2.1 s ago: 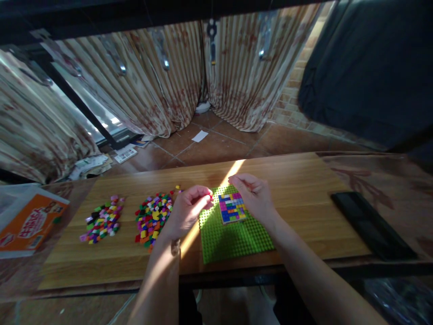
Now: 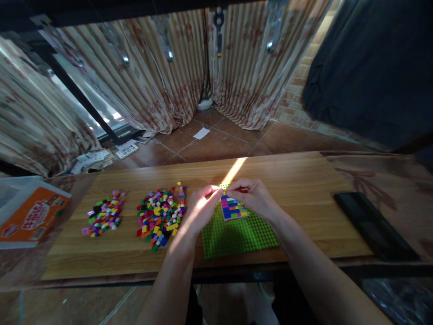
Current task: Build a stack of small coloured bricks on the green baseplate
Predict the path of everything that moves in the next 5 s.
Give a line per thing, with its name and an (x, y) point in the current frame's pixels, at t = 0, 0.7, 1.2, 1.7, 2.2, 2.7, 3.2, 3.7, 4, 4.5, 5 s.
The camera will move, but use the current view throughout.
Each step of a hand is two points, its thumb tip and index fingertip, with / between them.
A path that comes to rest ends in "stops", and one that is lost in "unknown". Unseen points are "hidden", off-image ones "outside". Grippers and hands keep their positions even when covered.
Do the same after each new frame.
small yellow brick: (179, 183) (179, 183) hidden hidden hidden hidden (226, 181) (224, 186) hidden hidden hidden
left hand: (224, 190)/(227, 194) (206, 185)/(211, 187) (181, 185)/(183, 181) (178, 189)/(183, 189) (177, 186)/(182, 185) (183, 185)/(186, 185) (223, 184)/(221, 178) (224, 183)/(223, 178) (222, 183)/(222, 177) (225, 187)/(227, 185) (228, 189)/(227, 187)
right hand: (227, 193)/(226, 195) (237, 180)/(234, 186) (237, 181)/(236, 189) (235, 184)/(234, 191) (236, 182)/(232, 187) (236, 182)/(234, 189) (231, 186)/(229, 183) (229, 187)/(221, 186) (234, 184)/(229, 185) (231, 192)/(229, 195) (231, 193)/(228, 196)

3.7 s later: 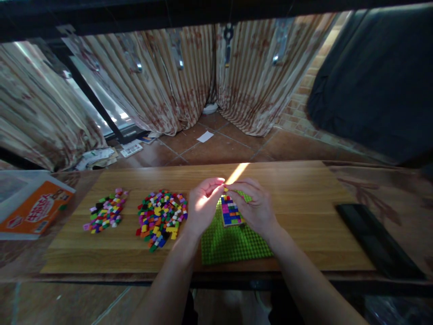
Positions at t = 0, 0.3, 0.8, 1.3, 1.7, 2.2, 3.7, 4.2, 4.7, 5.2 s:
left hand: (225, 187)/(224, 182) (224, 187)/(224, 181) (227, 191)/(228, 189) (230, 193)/(229, 192) (229, 194)/(228, 192) (207, 184)/(209, 185) (223, 195)/(222, 183) (233, 198)/(229, 189) (217, 194)/(218, 188) (219, 199)/(224, 197)
right hand: (230, 192)/(223, 190) (235, 188)/(230, 190) (232, 197)/(230, 199) (232, 197)/(229, 200) (231, 198)/(228, 201) (241, 188)/(237, 188) (231, 194)/(227, 190) (234, 195)/(232, 196) (239, 194)/(235, 195) (234, 198)/(232, 199)

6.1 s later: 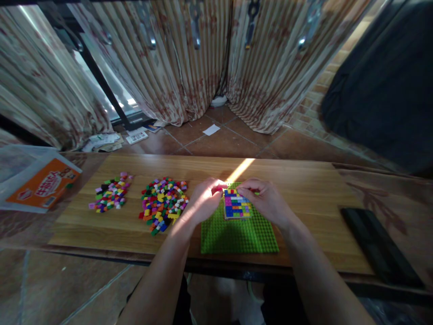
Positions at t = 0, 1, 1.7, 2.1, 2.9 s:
left hand: (222, 192)/(228, 190) (229, 183)/(229, 175) (226, 183)/(225, 179) (228, 188)/(230, 187) (228, 189)/(229, 185)
right hand: (239, 190)/(236, 195) (233, 188)/(227, 184) (245, 188)/(241, 189) (242, 192)/(239, 194) (240, 193)/(236, 194)

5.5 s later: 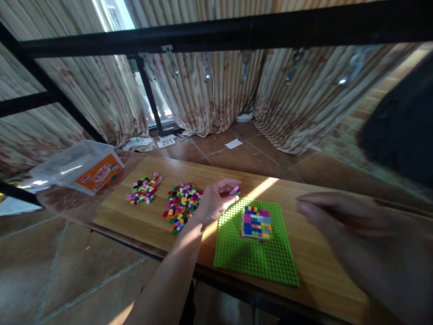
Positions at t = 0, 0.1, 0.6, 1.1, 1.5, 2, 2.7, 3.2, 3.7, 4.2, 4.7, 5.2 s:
small purple brick: (237, 192) (245, 193) (255, 202) (265, 199) (270, 207) (265, 209) (264, 209) (264, 210) (264, 210) (264, 210) (264, 210) hidden
left hand: (239, 198)/(241, 185) (246, 200)/(246, 186) (262, 211)/(257, 191) (257, 211)/(253, 193) (242, 201)/(243, 195) (242, 202)/(245, 198) (245, 207)/(250, 204) (246, 208)/(251, 204) (245, 208)/(251, 204) (245, 202)/(247, 201) (249, 202)/(247, 189) (253, 207)/(251, 188)
right hand: (297, 214)/(291, 207) (279, 204)/(273, 201) (257, 206)/(253, 205) (269, 201)/(266, 202) (273, 207)/(269, 209) (267, 210)/(262, 213) (266, 211)/(261, 215) (271, 210)/(265, 208) (268, 208)/(266, 216) (273, 205)/(268, 215) (273, 199)/(268, 202) (256, 206)/(254, 204)

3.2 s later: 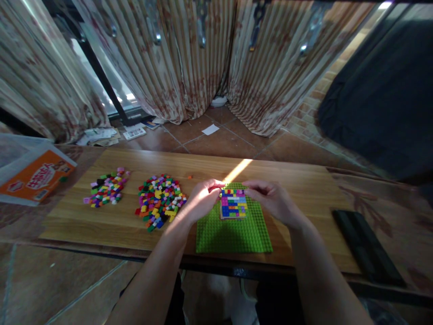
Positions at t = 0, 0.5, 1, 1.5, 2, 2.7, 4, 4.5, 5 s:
small green brick: hidden hidden hidden (219, 180) (225, 184) (228, 186) (224, 192) stops
left hand: (222, 192)/(227, 188) (221, 193)/(227, 188) (221, 187)/(223, 185) (223, 186)/(221, 173) (227, 190)/(224, 172) (232, 193)/(230, 184) (220, 189)/(221, 183) (220, 189)/(222, 185) (221, 189)/(223, 187)
right hand: (244, 191)/(239, 190) (242, 189)/(241, 197) (246, 186)/(243, 196) (245, 180)/(242, 184) (229, 189)/(228, 187) (230, 189)/(226, 193) (228, 195)/(226, 196) (230, 193)/(231, 192) (228, 193)/(226, 193)

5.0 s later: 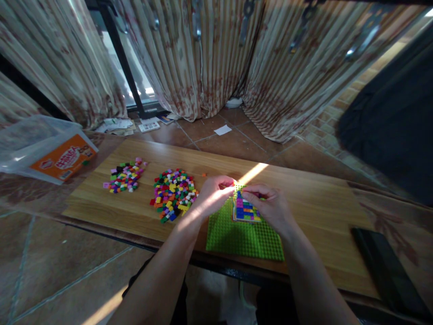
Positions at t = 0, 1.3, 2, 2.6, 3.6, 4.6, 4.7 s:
left hand: (237, 189)/(239, 187) (245, 192)/(244, 179) (246, 195)/(248, 178) (235, 183)/(233, 172) (236, 186)/(235, 177) stops
right hand: (243, 194)/(241, 195) (243, 190)/(240, 191) (249, 191)/(246, 192) (247, 198)/(245, 198) (243, 199)/(244, 194) (247, 197)/(246, 191) (252, 191)/(251, 188)

